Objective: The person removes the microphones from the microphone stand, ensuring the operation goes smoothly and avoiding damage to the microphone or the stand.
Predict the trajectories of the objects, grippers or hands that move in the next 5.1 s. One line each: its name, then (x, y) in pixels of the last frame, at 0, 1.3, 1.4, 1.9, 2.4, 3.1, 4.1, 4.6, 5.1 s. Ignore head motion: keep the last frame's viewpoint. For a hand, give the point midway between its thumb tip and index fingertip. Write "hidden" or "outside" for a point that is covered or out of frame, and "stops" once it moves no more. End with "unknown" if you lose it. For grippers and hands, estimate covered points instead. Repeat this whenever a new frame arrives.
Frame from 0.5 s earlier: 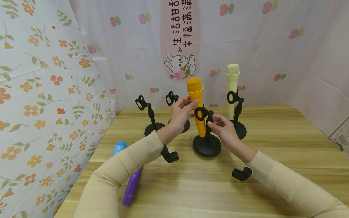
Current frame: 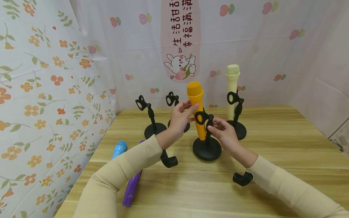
left hand: (198, 102) (198, 108) (197, 108) (197, 109) (197, 109) (199, 110) (199, 109) (198, 106) (197, 102)

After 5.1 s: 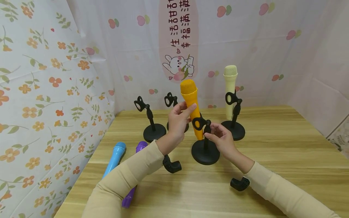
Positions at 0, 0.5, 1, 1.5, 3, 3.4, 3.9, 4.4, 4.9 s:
orange toy microphone: (194, 110) (192, 105) (189, 101) (186, 98) (179, 90) (175, 89) (170, 87) (171, 96) (174, 106)
left hand: (195, 102) (192, 97) (189, 93) (186, 90) (175, 82) (171, 80) (167, 79) (169, 87) (172, 96)

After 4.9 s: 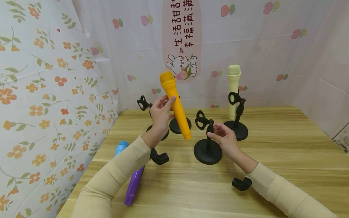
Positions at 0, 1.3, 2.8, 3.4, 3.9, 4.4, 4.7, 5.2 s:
orange toy microphone: (177, 105) (176, 128) (172, 148) (170, 154) (169, 159) (168, 164) (168, 167) (167, 170)
black microphone stand: (209, 140) (209, 140) (208, 131) (208, 121) (207, 115) (205, 112) stops
left hand: (175, 95) (176, 116) (174, 135) (172, 141) (171, 145) (171, 149) (172, 152) (170, 156)
right hand: (211, 130) (211, 130) (212, 119) (210, 109) (209, 103) (208, 99) stops

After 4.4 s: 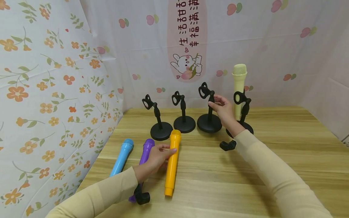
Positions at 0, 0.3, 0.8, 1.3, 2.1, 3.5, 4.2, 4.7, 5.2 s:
orange toy microphone: (172, 162) (172, 166) (171, 168) (170, 170) stops
left hand: (175, 148) (176, 151) (174, 154) (173, 156) (172, 158) (173, 158) (173, 158) (172, 157) (170, 150)

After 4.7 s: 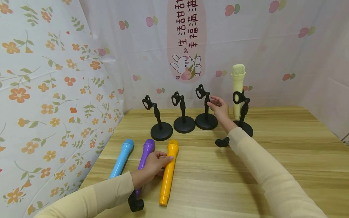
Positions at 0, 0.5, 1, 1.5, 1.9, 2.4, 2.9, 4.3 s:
left hand: (172, 157) (169, 150) (173, 141) (178, 128) (185, 121) (196, 117) (208, 111) (227, 92)
right hand: (211, 99) (213, 103) (215, 107) (216, 110) (219, 112) (226, 114) (235, 115) (253, 112)

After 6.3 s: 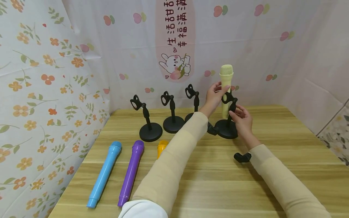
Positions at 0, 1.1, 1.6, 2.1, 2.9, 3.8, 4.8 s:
cream toy microphone: (226, 91) (224, 91) (223, 92) (221, 94) (216, 99) (212, 105) (208, 111)
black microphone stand: (230, 117) (229, 118) (229, 119) (227, 121) (222, 128) (218, 134) (216, 140)
left hand: (228, 83) (227, 84) (226, 84) (225, 85) (219, 91) (214, 98) (211, 103)
right hand: (235, 107) (233, 108) (233, 108) (231, 111) (227, 117) (223, 124) (220, 130)

